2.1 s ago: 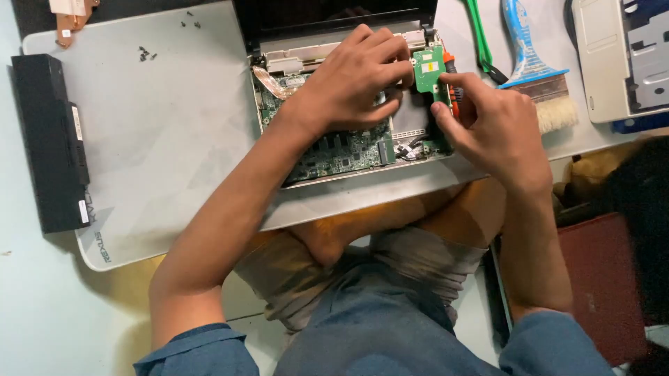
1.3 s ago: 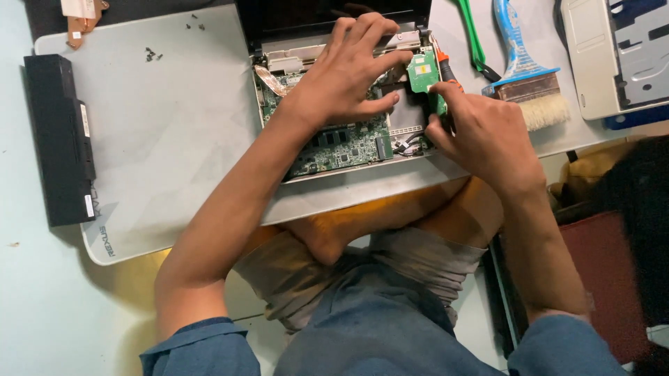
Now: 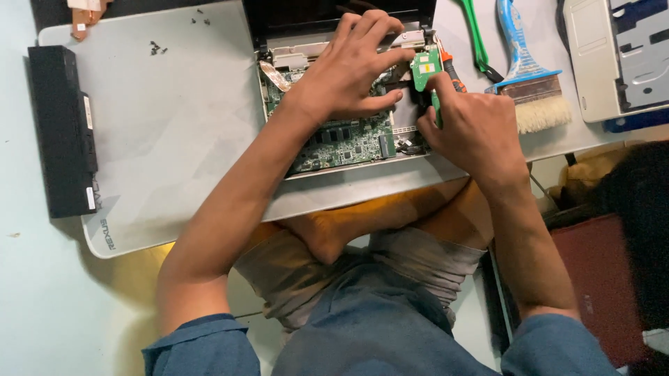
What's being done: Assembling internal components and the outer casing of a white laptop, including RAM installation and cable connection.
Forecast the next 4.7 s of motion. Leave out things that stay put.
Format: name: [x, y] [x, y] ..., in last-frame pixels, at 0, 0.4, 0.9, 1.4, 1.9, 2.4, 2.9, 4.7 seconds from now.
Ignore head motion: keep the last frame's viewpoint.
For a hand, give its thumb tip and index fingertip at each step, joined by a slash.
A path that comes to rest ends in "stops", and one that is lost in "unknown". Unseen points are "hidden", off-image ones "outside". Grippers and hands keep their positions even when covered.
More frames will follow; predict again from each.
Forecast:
right hand: [430, 108]/[438, 91] [425, 100]/[433, 81] [426, 84]/[428, 77] [443, 105]/[424, 76] [447, 139]/[434, 117] [444, 139]/[426, 125] [451, 134]/[434, 125] [430, 156]/[428, 134]

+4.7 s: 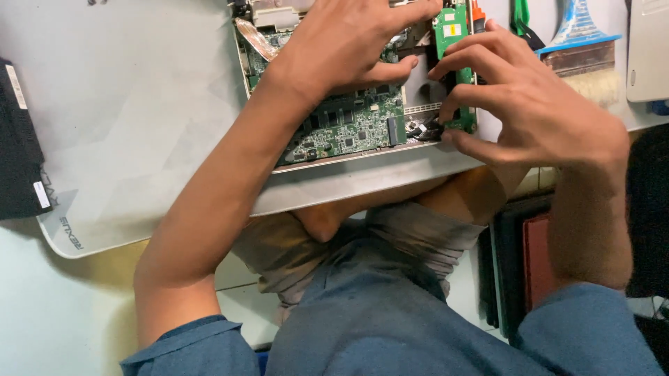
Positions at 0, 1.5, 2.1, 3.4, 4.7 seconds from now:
left hand: [414, 55]/outside [413, 55]/[436, 9] [411, 52]/[430, 9] [410, 55]/[422, 8] [409, 51]/[427, 18]
right hand: [448, 145]/[448, 117] [447, 142]/[449, 118] [533, 84]/[522, 75] [450, 77]/[459, 71] [456, 116]/[454, 115]

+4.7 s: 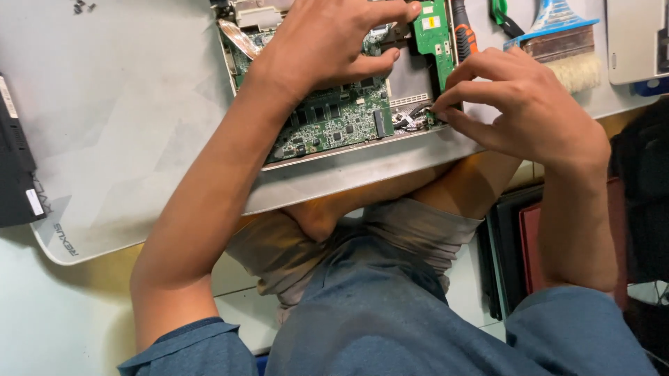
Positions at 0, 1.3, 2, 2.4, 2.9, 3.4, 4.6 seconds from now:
orange and black screwdriver: [462, 25] [462, 25] [462, 25] [462, 25] [457, 8] outside outside
left hand: [393, 48]/[408, 14] [390, 55]/[375, 26] [392, 47]/[426, 25] [397, 58]/[428, 15] [398, 58]/[412, 32] [415, 51]/[428, 12] [424, 20]/[412, 12]
right hand: [442, 109]/[441, 108] [441, 120]/[434, 113] [444, 154]/[423, 129] [546, 16]/outside [446, 50]/[456, 8] outside outside

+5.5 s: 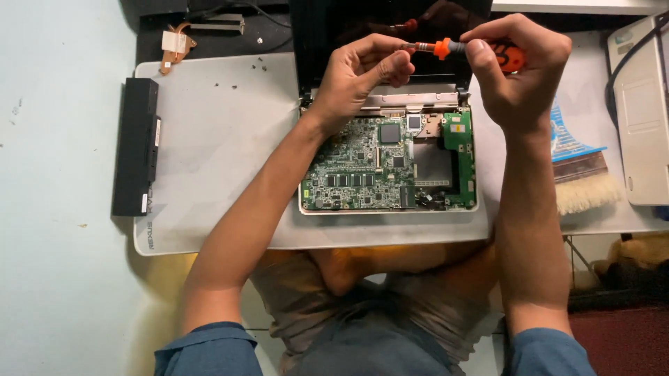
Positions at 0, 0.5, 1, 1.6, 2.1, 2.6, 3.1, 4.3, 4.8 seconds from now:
orange and black screwdriver: [465, 51] [467, 50] [473, 49] [471, 58] [446, 70] [438, 72] [437, 72] [440, 64] [502, 57]
tiny black screw: [402, 47] [404, 43] [386, 39] [410, 63] [392, 79] [384, 80] [384, 79] [383, 68] [445, 87]
left hand: [405, 59]/[412, 50] [399, 63]/[406, 59] [345, 46]/[348, 46] [246, 80]/[237, 79] [316, 54]/[312, 60] [384, 87]/[383, 82] [386, 81]/[379, 87] [384, 75]/[382, 76] [404, 99]/[396, 101]
right hand: [475, 40]/[466, 41] [486, 39]/[472, 40] [494, 34]/[480, 39] [495, 27]/[483, 34] [460, 39]/[453, 45] [451, 40]/[446, 45] [451, 40]/[446, 47] [456, 81]/[459, 42] [531, 30]/[561, 30]

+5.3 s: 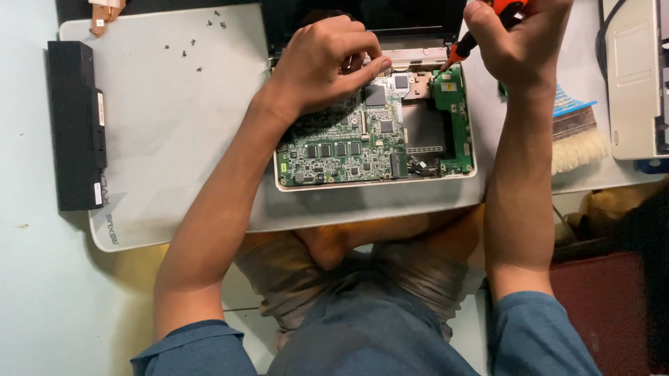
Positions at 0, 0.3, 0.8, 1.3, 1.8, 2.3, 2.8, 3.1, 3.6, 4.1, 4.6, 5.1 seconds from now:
orange and black screwdriver: [479, 23] [470, 37] [471, 35] [472, 34] [471, 36] [439, 35] [443, 27] [443, 19] [442, 12] [433, 22] [463, 22] [473, 40]
tiny black screw: [431, 65] [431, 80] [431, 80] [431, 79] [432, 79] [395, 68] [389, 60] [386, 45] [384, 33] [381, 42] [412, 48] [433, 82]
left hand: [388, 61]/[370, 67] [387, 61]/[371, 65] [387, 62]/[369, 67] [387, 62]/[369, 66] [387, 63]/[369, 66] [392, 76]/[394, 65] [390, 70]/[390, 60] [386, 50]/[388, 48] [385, 39]/[382, 40] [383, 50]/[378, 45] [391, 59]/[388, 31] [386, 54]/[381, 57]

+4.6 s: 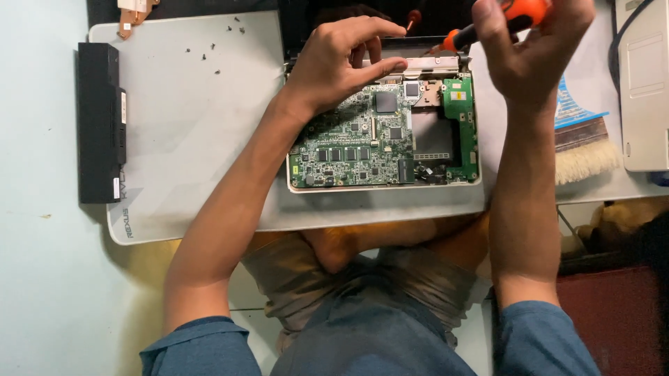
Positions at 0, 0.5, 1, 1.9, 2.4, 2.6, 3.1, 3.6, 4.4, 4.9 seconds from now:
orange and black screwdriver: [475, 31] [484, 49] [481, 47] [481, 48] [483, 48] [482, 47] [480, 48] [481, 47] [471, 45] [470, 58]
tiny black screw: [424, 55] [444, 90] [443, 89] [443, 89] [443, 88] [443, 88] [442, 87] [443, 85] hidden hidden
left hand: [403, 65]/[402, 39] [399, 61]/[393, 63] [398, 62]/[393, 64] [398, 61]/[392, 65] [398, 61]/[393, 63] [399, 62]/[392, 64] [397, 62]/[392, 64] [397, 61]/[392, 63] [404, 63]/[396, 64] [406, 72]/[399, 70]
right hand: outside/[519, 3] [483, 3]/[512, 35] [479, 2]/[511, 37] [479, 3]/[509, 35] [478, 2]/[500, 33] [480, 1]/[512, 34] [478, 1]/[509, 35] [479, 1]/[510, 36] [452, 43]/[474, 20] [461, 29]/[504, 31]

